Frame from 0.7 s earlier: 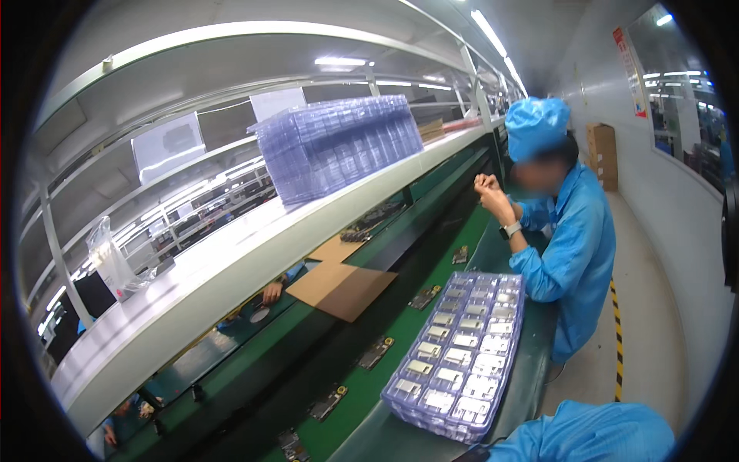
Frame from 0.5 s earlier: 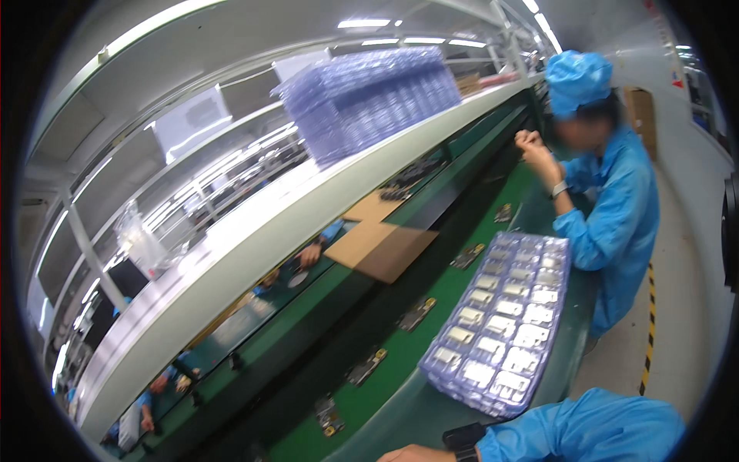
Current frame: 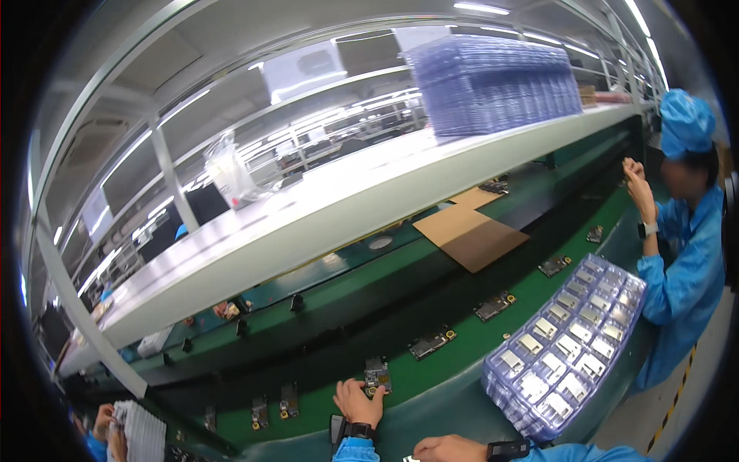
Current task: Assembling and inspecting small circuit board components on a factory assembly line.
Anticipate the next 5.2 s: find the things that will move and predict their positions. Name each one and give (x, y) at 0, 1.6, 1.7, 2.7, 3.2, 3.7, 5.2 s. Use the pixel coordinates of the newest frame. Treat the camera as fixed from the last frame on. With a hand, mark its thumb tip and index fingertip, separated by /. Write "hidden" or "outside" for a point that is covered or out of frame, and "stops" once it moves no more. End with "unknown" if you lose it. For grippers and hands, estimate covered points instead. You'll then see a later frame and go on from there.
dark circuit board with yellow ring: (376, 375) (363, 452) (364, 452) (369, 449) outside outside (296, 456)
left hand: (381, 390)/(357, 387) outside outside outside (356, 454)/(343, 435) outside/(343, 451) outside/(321, 459)

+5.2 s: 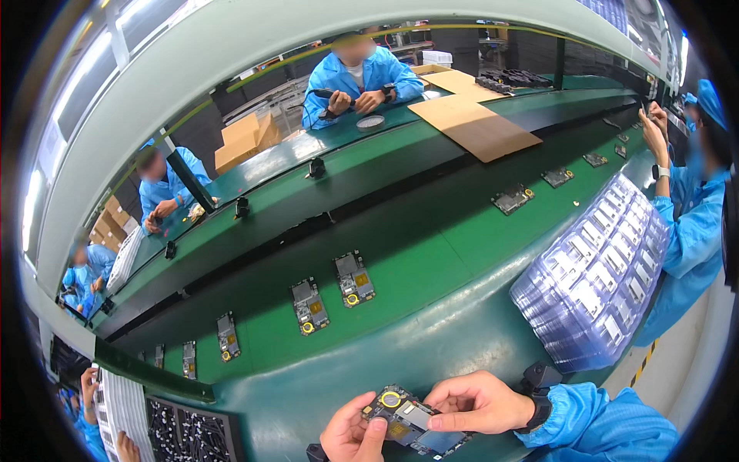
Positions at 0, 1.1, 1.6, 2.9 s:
dark circuit board with yellow ring: (416, 424) (384, 436) (372, 436) hidden
left hand: (381, 420)/(368, 393) (373, 433)/(350, 411) (365, 431)/(341, 416) (369, 416)/(350, 393)
right hand: (434, 425)/(422, 418) (405, 440)/(396, 430) (392, 443)/(384, 432) (612, 281)/(601, 267)

